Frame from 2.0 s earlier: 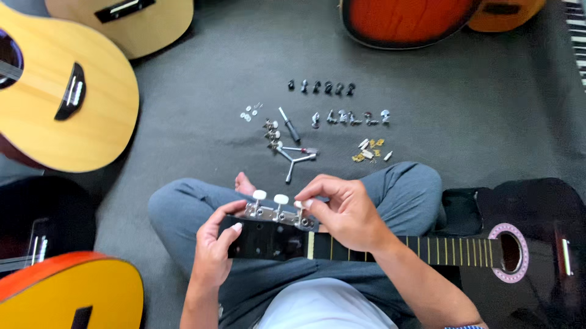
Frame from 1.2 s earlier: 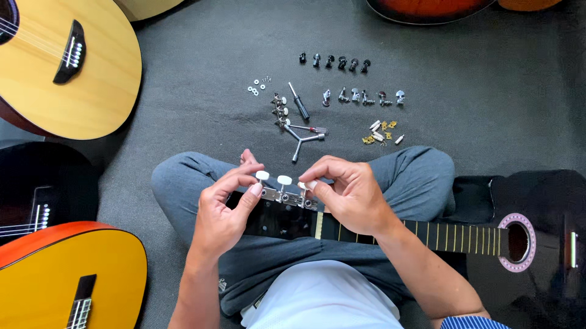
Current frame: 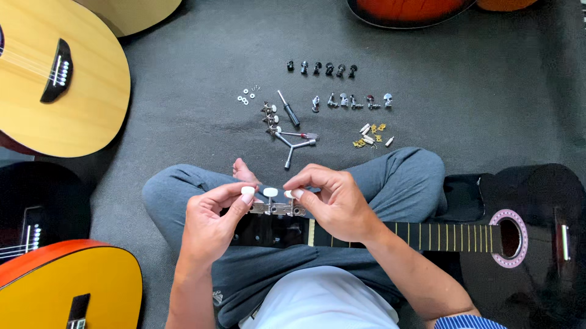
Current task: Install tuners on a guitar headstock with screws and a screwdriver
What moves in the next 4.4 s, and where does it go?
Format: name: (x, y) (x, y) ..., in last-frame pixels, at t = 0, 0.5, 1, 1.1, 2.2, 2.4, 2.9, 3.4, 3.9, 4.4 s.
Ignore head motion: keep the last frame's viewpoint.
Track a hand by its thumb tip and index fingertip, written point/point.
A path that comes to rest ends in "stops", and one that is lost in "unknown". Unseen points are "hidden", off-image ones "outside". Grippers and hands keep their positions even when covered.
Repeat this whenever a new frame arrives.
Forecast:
three-peg tuner strip with white knobs: (270, 206) (265, 205) (242, 200) (239, 201) (252, 204) (254, 199) (257, 190) stops
left hand: (251, 194)/(259, 184) (245, 193)/(255, 189) (218, 187)/(222, 181) (217, 190)/(220, 184) (233, 189)/(237, 183) (236, 184)/(241, 179) (239, 174)/(245, 168) (240, 176)/(246, 168) (239, 173)/(246, 167) (238, 175)/(243, 173)
right hand: (296, 190)/(285, 186) (291, 187)/(287, 193) (296, 206)/(298, 218) (293, 208)/(290, 216) (288, 208)/(282, 199) (288, 202)/(282, 196) (291, 192)/(286, 185) stops

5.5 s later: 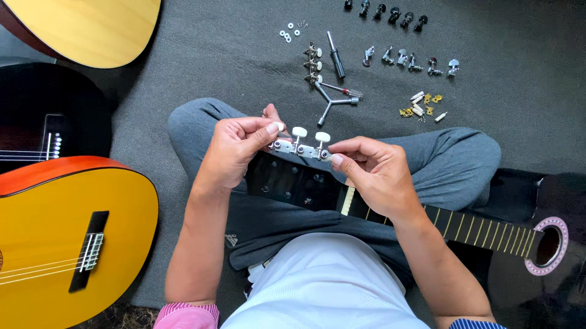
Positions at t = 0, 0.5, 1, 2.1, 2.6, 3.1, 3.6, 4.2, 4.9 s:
three-peg tuner strip with white knobs: (298, 146) (299, 145) (291, 132) (293, 143) (296, 148) (295, 151) (289, 160) stops
left hand: (281, 120)/(289, 116) (278, 121)/(284, 118) (270, 118)/(273, 111) (273, 125)/(277, 128) (272, 123)/(281, 135) (277, 140)/(286, 148) (268, 154)/(263, 173) (250, 150)/(262, 155) (260, 156)/(271, 153)
right hand: (335, 157)/(331, 149) (335, 156)/(331, 146) (420, 171)/(412, 182) (389, 155)/(387, 163) (322, 146)/(331, 156) (314, 152)/(317, 161) (308, 162)/(315, 172) (309, 164)/(316, 172) (309, 167)/(315, 177)

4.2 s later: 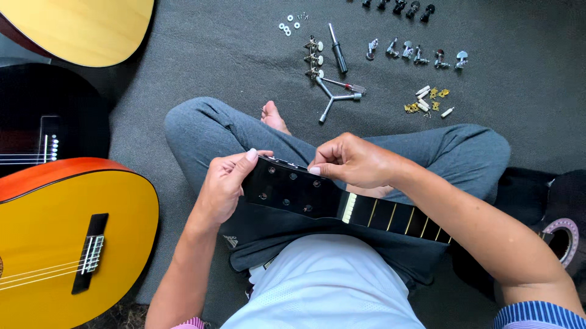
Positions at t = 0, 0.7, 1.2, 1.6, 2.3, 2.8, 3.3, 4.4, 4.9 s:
three-peg tuner strip with white knobs: (288, 164) (290, 165) (293, 155) (246, 194) (273, 207) (284, 214) (276, 212) hidden hidden
black unstrung guitar with pink rosette: (517, 242) (517, 242) (517, 242) (498, 237) (491, 239) (515, 245) (509, 246) (486, 252) (479, 252)
left hand: (250, 155)/(263, 158) (260, 161)/(272, 157) (271, 143)/(286, 137) (250, 181)/(263, 178) (256, 183)/(267, 188) (250, 178)/(259, 192) (255, 187)/(261, 198) (258, 199)/(261, 206) (263, 202)/(265, 214)
right hand: (311, 168)/(319, 178) (312, 172)/(318, 183) (314, 153)/(316, 162) (354, 169)/(361, 183) (376, 177)/(380, 185) (384, 195)/(388, 204) (411, 236)/(415, 233) (433, 238)/(436, 236) (439, 242)/(439, 246)

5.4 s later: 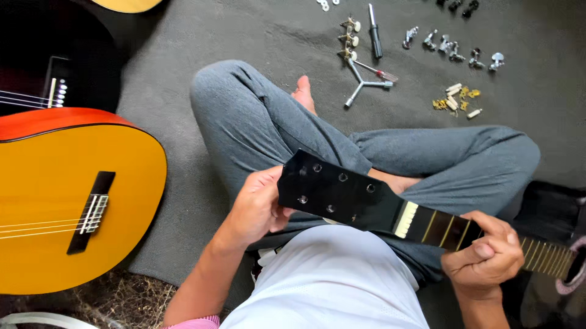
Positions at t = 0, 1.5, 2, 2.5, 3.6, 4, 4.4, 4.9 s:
three-peg tuner strip with white knobs: hidden (267, 238) (276, 240) (285, 242) (318, 217) (331, 214) (326, 203) (341, 194)
black unstrung guitar with pink rosette: (536, 255) outside outside outside (516, 191) (529, 193) stops
left hand: (294, 185)/(291, 195) (226, 187)/(247, 203) unknown
right hand: (487, 243)/(482, 245) (527, 113)/(524, 147) (508, 90)/(515, 119) (441, 84)/(444, 124) (391, 154)/(385, 165) (410, 132)/(414, 143) (393, 222)/(397, 215) (377, 210)/(383, 204)

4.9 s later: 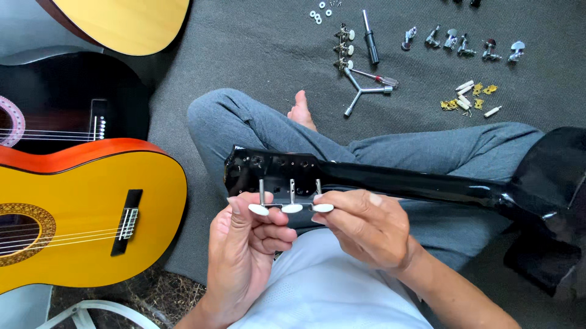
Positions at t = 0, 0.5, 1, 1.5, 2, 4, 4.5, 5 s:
three-peg tuner strip with white knobs: (291, 202) (299, 187) (288, 162) (283, 161) (277, 160) (276, 172) (276, 178) (276, 181)
black unstrung guitar with pink rosette: (502, 196) (502, 196) (502, 196) (502, 196) (499, 202) (544, 223) (479, 199) (503, 200)
left hand: (237, 203)/(268, 201) (223, 204)/(242, 200) (226, 136)/(265, 137) (249, 152)/(263, 142) (261, 155)/(263, 145) (271, 183)/(267, 166) unknown
right hand: (320, 218)/(323, 212) (337, 191)/(344, 194) (322, 158)/(329, 162) (313, 158)/(320, 161) (307, 158)/(312, 162) (507, 187)/(488, 179) outside outside

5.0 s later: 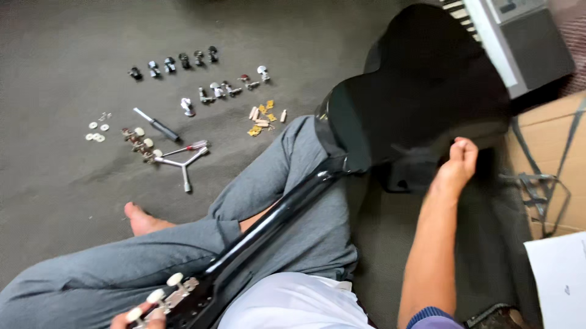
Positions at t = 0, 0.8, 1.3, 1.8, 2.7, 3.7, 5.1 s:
three-peg tuner strip with white knobs: (163, 302) (165, 282) (150, 253) (164, 248) stops
black unstrung guitar with pink rosette: (331, 167) (303, 115) (296, 109) (261, 125) (258, 131) stops
left hand: (157, 310)/(149, 312) (157, 292)/(148, 289) (141, 260)/(136, 259) (158, 256)/(147, 256) (158, 254)/(141, 248) stops
right hand: (457, 145)/(458, 142) (402, 61)/(400, 58) (390, 69)/(390, 67) unknown

